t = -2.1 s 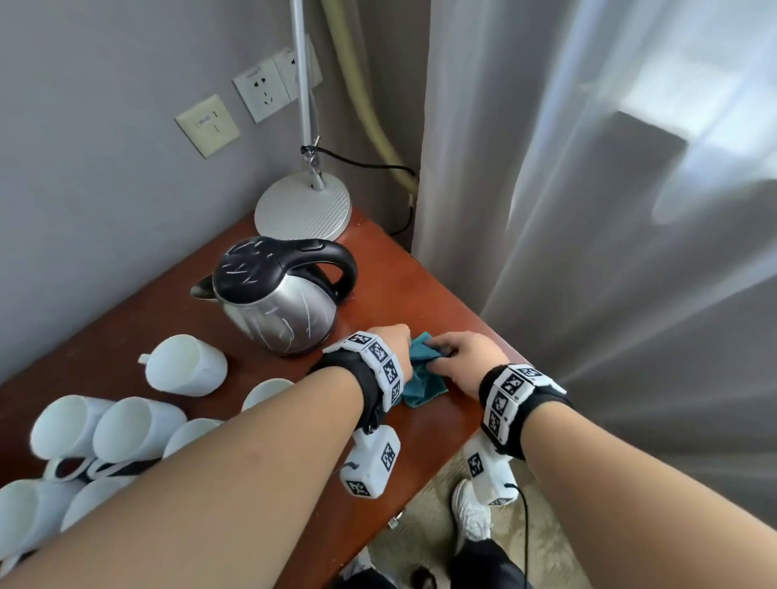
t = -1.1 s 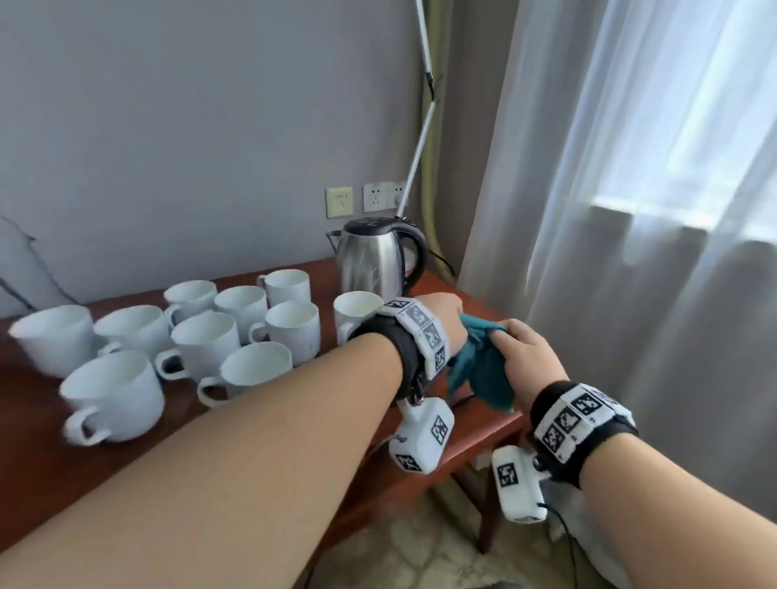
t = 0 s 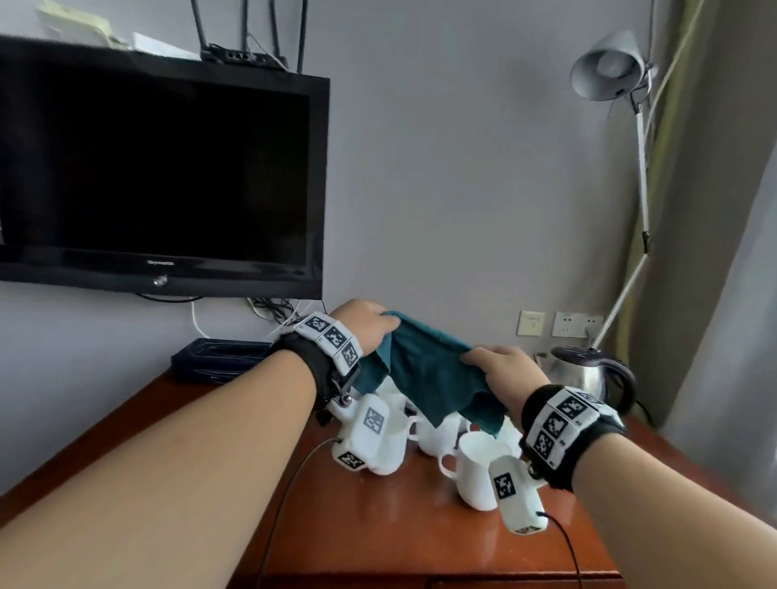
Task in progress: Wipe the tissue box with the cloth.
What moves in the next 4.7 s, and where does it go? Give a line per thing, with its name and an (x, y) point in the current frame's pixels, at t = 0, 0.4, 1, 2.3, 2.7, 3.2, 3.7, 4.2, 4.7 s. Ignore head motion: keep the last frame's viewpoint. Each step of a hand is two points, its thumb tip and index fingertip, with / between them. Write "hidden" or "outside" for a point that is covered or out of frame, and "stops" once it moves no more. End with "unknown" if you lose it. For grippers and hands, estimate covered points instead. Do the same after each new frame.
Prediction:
teal cloth: (431, 370) (309, 377) (242, 403) (259, 396) (262, 397) (266, 405) (280, 404) (273, 389) (274, 395)
left hand: (395, 317)/(390, 336) (292, 317)/(278, 334) (215, 350)/(205, 372) (247, 390)/(248, 390) (238, 387)/(244, 390) (238, 363)/(257, 383) (241, 366)/(253, 380) (265, 391)/(271, 387) (268, 389)/(265, 387)
right hand: (460, 358)/(455, 368) (333, 386)/(349, 368) (261, 407)/(275, 390) (275, 382)/(270, 384) (286, 384)/(279, 382) (282, 393)/(280, 387) (281, 392)/(278, 388) (282, 390)/(275, 367) (272, 379)/(276, 366)

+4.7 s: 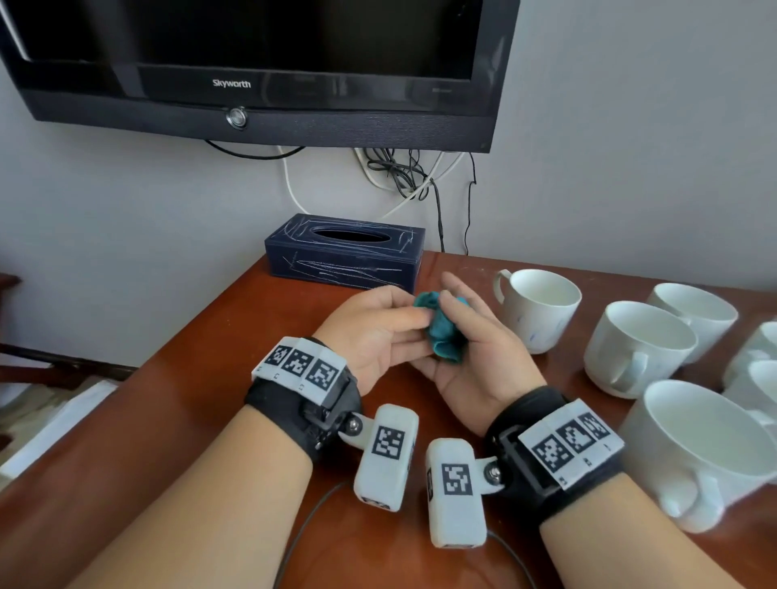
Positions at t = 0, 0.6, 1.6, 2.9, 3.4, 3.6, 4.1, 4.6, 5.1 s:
teal cloth: (442, 324) (465, 318) (472, 311) (414, 331) (435, 325) (400, 335) (481, 307) (449, 322) (406, 320)
dark blue tissue box: (345, 251) (353, 247) (361, 266) (348, 324) (339, 335) (334, 337) (344, 333) (339, 335) (330, 341)
left hand: (430, 313)/(426, 308) (404, 257)/(382, 229) (410, 309)/(384, 277) (398, 372)/(399, 308) (388, 378)/(398, 315) (393, 379)/(394, 310) (393, 368)/(396, 308) (394, 371)/(395, 308) (378, 389)/(383, 317)
right hand: (443, 298)/(440, 272) (465, 300)/(457, 294) (479, 288)/(464, 286) (400, 336)/(392, 314) (424, 325)/(414, 313) (393, 338)/(371, 318) (472, 286)/(494, 277) (452, 298)/(432, 300) (406, 326)/(401, 308)

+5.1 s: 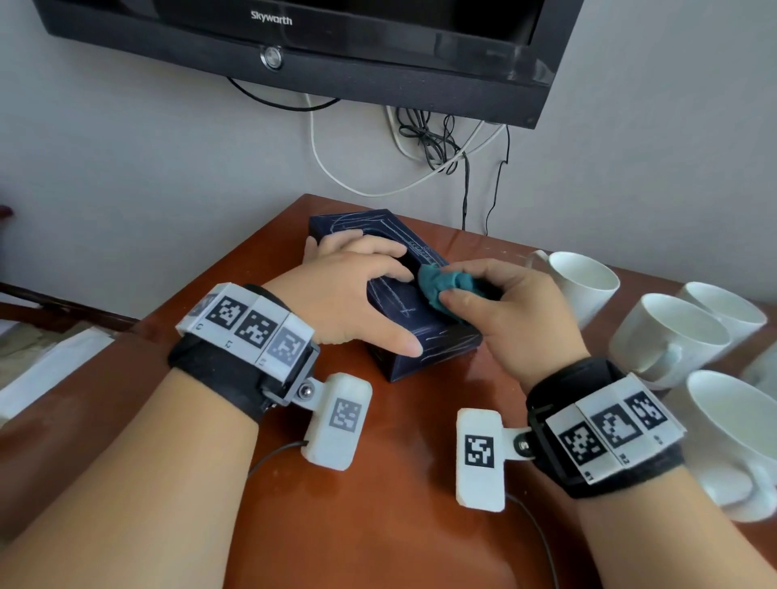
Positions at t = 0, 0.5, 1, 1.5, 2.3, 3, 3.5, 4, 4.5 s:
teal cloth: (446, 287) (435, 289) (412, 292) (498, 293) (497, 293) (481, 289) (447, 280) (433, 284) (434, 283)
dark blue tissue box: (396, 289) (392, 289) (387, 288) (394, 287) (414, 296) (417, 291) (430, 297) stops
left hand: (417, 351)/(417, 283) (414, 351)/(415, 282) (414, 347)/(418, 283) (384, 334)/(409, 291) (423, 313)/(424, 256) (447, 337)/(405, 297) (443, 340)/(408, 302) (444, 330)/(428, 257) (428, 325)/(428, 239)
right hand: (444, 293)/(442, 274) (442, 292)/(434, 279) (420, 295)/(413, 280) (495, 269)/(490, 263) (497, 274)/(497, 268) (477, 281)/(482, 264) (446, 288)/(443, 268) (435, 299)/(425, 280) (433, 293)/(422, 269)

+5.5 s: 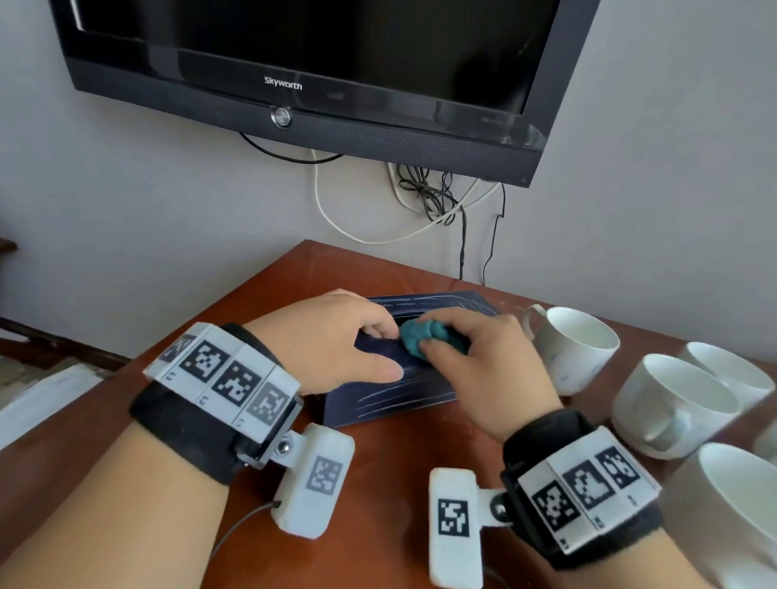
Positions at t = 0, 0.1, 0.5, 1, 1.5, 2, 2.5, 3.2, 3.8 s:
teal cloth: (424, 335) (423, 334) (475, 324) (453, 329) (482, 327) (498, 328) (476, 340) (442, 333) (435, 344)
dark blue tissue box: (403, 357) (401, 356) (395, 337) (390, 334) (392, 334) (376, 341) (344, 344) (351, 352) (349, 353)
left hand: (401, 361)/(405, 329) (396, 358)/(403, 327) (365, 332)/(377, 292) (406, 331)/(405, 288) (377, 313)/(407, 312) (346, 304)/(378, 330) (411, 319)/(395, 345) (459, 394)/(417, 349) (460, 405)/(417, 346)
right hand: (434, 338)/(422, 315) (431, 336)/(421, 312) (477, 330)/(473, 312) (458, 327)/(453, 303) (488, 329)/(482, 312) (499, 325)/(488, 295) (482, 319)/(479, 307) (445, 344)/(439, 328) (437, 357)/(428, 342)

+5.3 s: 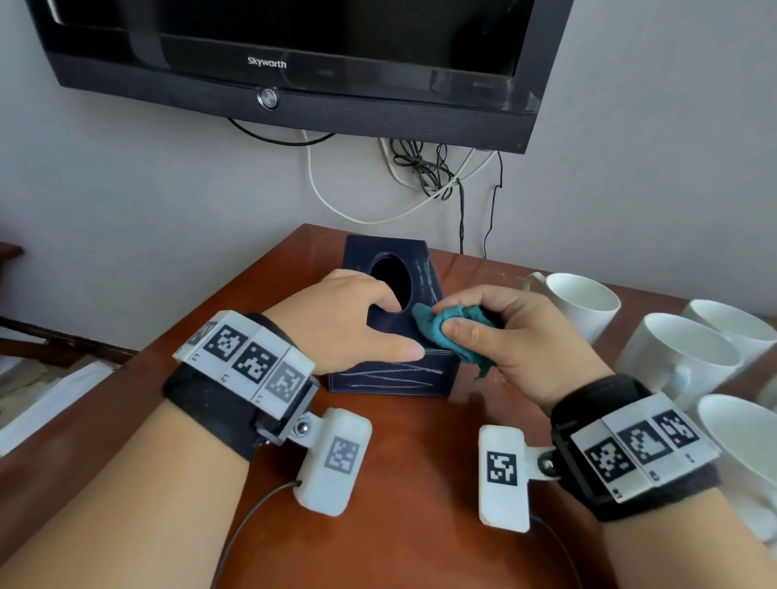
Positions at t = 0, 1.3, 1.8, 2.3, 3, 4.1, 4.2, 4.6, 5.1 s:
teal cloth: (452, 330) (432, 331) (428, 331) (448, 279) (439, 319) (420, 346) (403, 361) (360, 307) (400, 272)
dark blue tissue box: (392, 316) (407, 340) (406, 340) (406, 339) (408, 335) stops
left hand: (418, 345)/(404, 298) (426, 366)/(397, 269) (430, 373)/(377, 262) (411, 364)/(387, 264) (414, 361)/(390, 275) (406, 272)/(378, 269) (381, 256)/(363, 274) (297, 218)/(323, 247) (356, 324)/(375, 283)
right hand: (445, 325)/(438, 313) (437, 335)/(408, 328) (435, 329)/(400, 321) (461, 281)/(436, 266) (457, 326)/(427, 307) (447, 358)/(411, 324) (443, 373)/(390, 334) (388, 310)/(349, 285) (420, 277)/(398, 252)

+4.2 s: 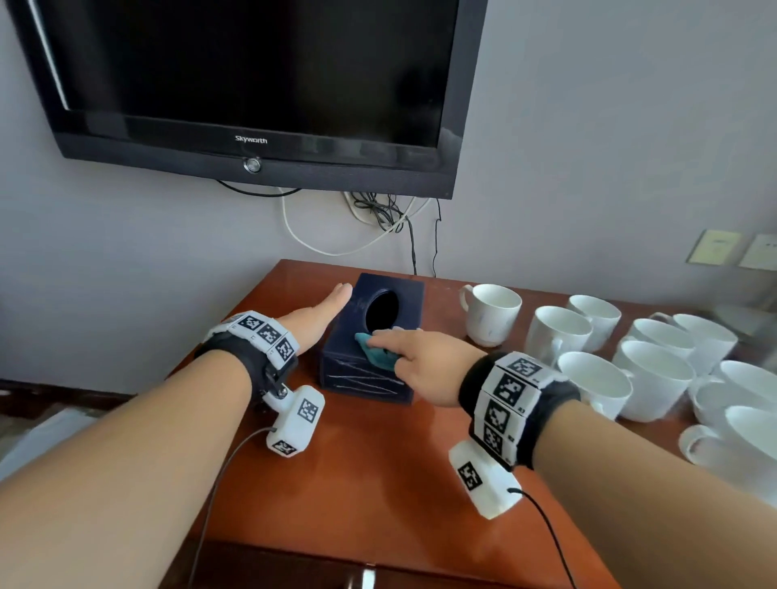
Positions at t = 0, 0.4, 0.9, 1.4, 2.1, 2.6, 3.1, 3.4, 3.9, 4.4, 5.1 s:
teal cloth: (376, 351) (343, 319) (368, 292) (376, 310) (432, 282) (412, 289) (421, 272) (408, 282) (403, 305) (391, 311) (393, 299)
left hand: (355, 282)/(341, 296) (301, 262)/(312, 279) (341, 331)/(350, 302) (351, 327)/(341, 318) (353, 325)/(361, 299) (364, 323)/(357, 297) (359, 327)/(358, 298) stops
right hand: (403, 355)/(366, 335) (363, 319)/(333, 305) (383, 295)/(365, 278) (383, 306)/(387, 315) (442, 270)/(433, 277) (427, 286)/(411, 286) (429, 262)/(412, 259) (427, 290)/(403, 285) (408, 297)/(386, 293) (397, 315)/(382, 309) (387, 293)/(378, 283)

